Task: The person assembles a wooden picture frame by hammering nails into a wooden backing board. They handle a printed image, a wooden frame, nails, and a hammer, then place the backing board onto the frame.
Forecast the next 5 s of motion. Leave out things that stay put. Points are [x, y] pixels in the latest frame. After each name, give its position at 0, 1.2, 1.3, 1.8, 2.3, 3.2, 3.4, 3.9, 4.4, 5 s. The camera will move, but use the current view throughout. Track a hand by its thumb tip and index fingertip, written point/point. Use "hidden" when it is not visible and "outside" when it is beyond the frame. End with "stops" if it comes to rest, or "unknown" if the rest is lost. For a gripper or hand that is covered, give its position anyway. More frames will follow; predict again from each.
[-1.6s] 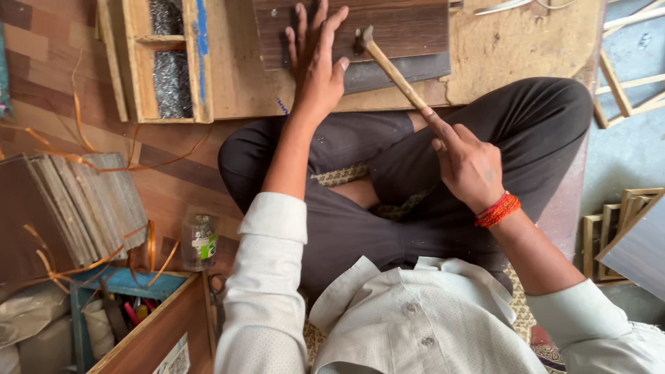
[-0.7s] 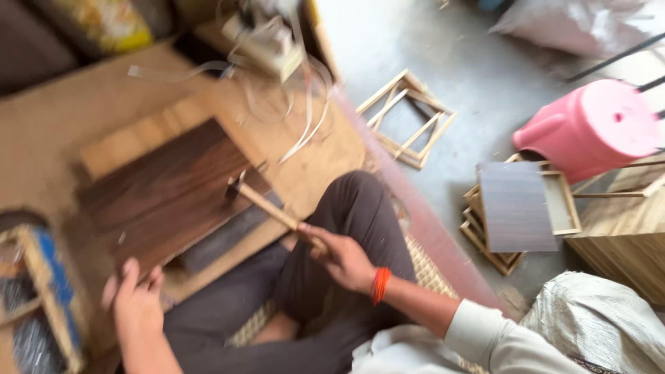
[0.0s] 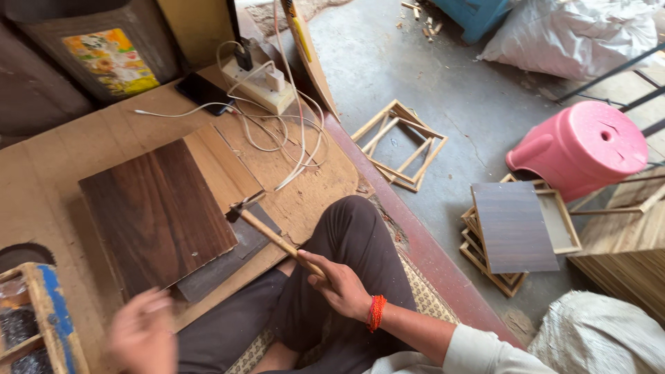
wooden-handled hammer: [279, 241] [270, 248] [267, 248] [240, 271] [224, 273] [224, 267] [223, 273] [234, 262] [233, 274] [239, 276]
wooden frame with dark backing board: [158, 218] [158, 218] [158, 218] [177, 255] [181, 255] [176, 251] [179, 253] [173, 251] stops
left hand: [154, 297]/[145, 287] [35, 356]/[32, 355] [107, 310]/[105, 304] [180, 264]/[174, 268] [186, 262]/[180, 268] [186, 267]/[180, 266] [185, 272]/[164, 253] [185, 274]/[170, 254] [185, 271]/[154, 253] [187, 269]/[135, 257]
right hand: [310, 280]/[301, 250] [302, 282]/[296, 256] [300, 285]/[294, 258] [284, 292]/[264, 273] [273, 294]/[247, 277] [270, 290]/[249, 271] [273, 291]/[250, 273] [280, 288]/[260, 273] [274, 293]/[248, 280] [272, 294]/[249, 283]

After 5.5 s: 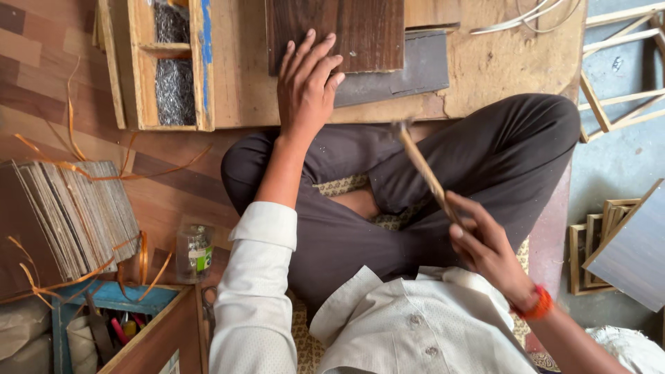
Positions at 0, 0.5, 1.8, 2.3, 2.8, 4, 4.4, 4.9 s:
wooden-handled hammer: [434, 187] [429, 222] stops
wooden frame with dark backing board: [335, 29] outside [408, 89] [388, 68] [376, 57] [370, 47] stops
clear jar with green label: [193, 251] [193, 251] [193, 251] [193, 251] [171, 213] [148, 234] stops
left hand: [339, 75]/[337, 61] outside [286, 74]/[298, 66] [235, 166]/[219, 147] [196, 211]/[151, 213] [207, 217]/[198, 206] [208, 219]/[203, 213] [364, 176]/[363, 171]
right hand: [454, 229]/[449, 195] [474, 203]/[474, 177] unknown

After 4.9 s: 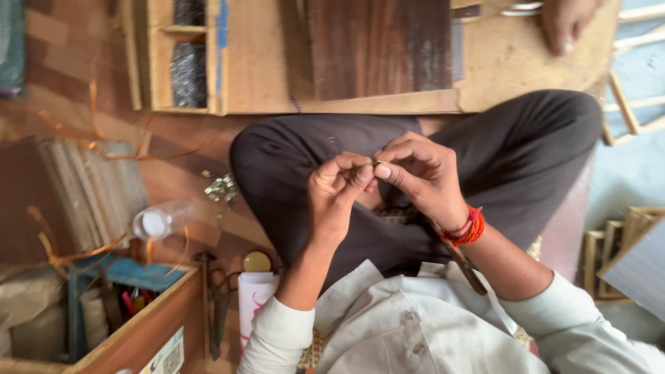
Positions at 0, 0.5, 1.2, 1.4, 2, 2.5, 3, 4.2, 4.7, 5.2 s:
wooden-handled hammer: [447, 241] [447, 241] [447, 241] [447, 241] [447, 241] [447, 241] [447, 241] [424, 212] [458, 101] [440, 81]
wooden frame with dark backing board: [380, 44] [379, 21] outside outside outside outside outside [374, 15] [375, 21] [375, 23]
small metal hanger: [374, 163] [458, 126] hidden hidden hidden hidden hidden hidden hidden hidden
left hand: [367, 171]/[366, 165] [369, 88]/[374, 85] outside outside outside outside outside [195, 62]/[192, 56] [378, 45]/[375, 44] [377, 53]/[374, 55]
right hand: [380, 173]/[377, 160] [460, 125]/[463, 124] outside outside outside outside outside [422, 233]/[422, 183] [469, 159]/[478, 122] [462, 146]/[463, 106]

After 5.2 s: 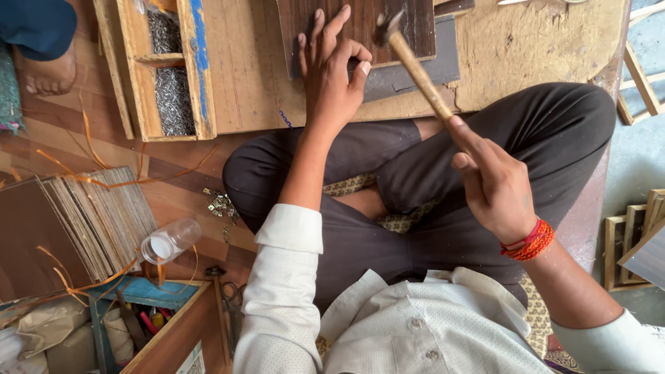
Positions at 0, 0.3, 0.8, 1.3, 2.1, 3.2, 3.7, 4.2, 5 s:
wooden-handled hammer: [430, 91] [432, 96] [468, 79] [409, 105] [427, 120] [459, 229] stops
wooden frame with dark backing board: [359, 29] [355, 23] [359, 32] [357, 34] [358, 36] [485, 2] [610, 100] outside outside
left hand: [364, 60]/[361, 63] [364, 63]/[360, 66] [347, 64]/[343, 18] [348, 64]/[337, 13] [348, 68]/[302, 23] [574, 186]/[576, 162] [336, 101]/[328, 93] [302, 98]/[292, 89] [307, 81]/[295, 70]
right hand: [459, 158]/[456, 119] [460, 164]/[461, 127] [475, 150]/[486, 110] [453, 158]/[446, 122] [455, 185]/[454, 143] [521, 100]/[498, 98] outside outside outside

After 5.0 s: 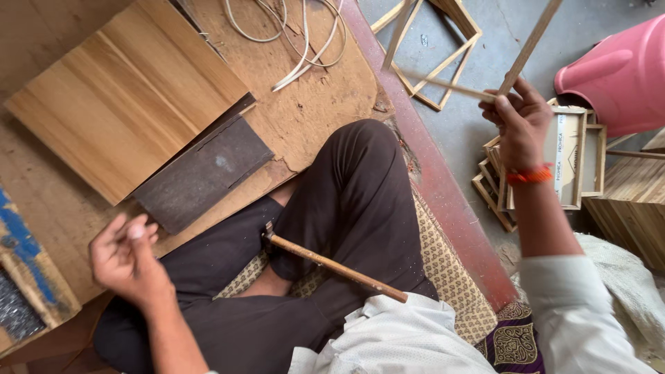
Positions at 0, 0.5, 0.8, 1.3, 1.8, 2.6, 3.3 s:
wooden-handled hammer: [332, 266] [332, 266] [332, 266] [332, 266] [332, 266] [332, 266] [269, 180]
empty light wooden frame: [468, 36] [236, 159] [226, 175] [171, 182] [187, 189] [110, 181] [105, 162]
left hand: [133, 220]/[119, 214] [44, 244]/[75, 180] [22, 251]/[38, 201] outside [6, 276]/outside [153, 179]/[136, 160] [152, 194]/[123, 202]
right hand: [497, 96]/[503, 73] [391, 136]/[375, 119] [357, 130]/[356, 109] [316, 143]/[310, 127] [305, 145]/[289, 111] [254, 145]/[261, 111] [298, 215]/[277, 174]

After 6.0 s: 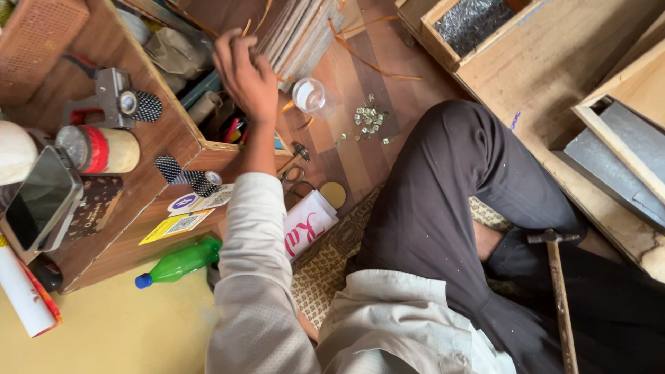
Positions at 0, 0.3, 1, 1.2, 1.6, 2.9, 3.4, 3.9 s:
reddish-brown backing board: [231, 19] [223, 23] [255, 12] [341, 46] outside [649, 87] [661, 100] [655, 112]
left hand: [253, 52]/[245, 41] [238, 39]/[229, 39] [235, 59]/[238, 69] [369, 134]/[371, 126] [658, 245]/[650, 240] [535, 94]/[553, 70] [550, 95]/[560, 82] [553, 95]/[551, 84]

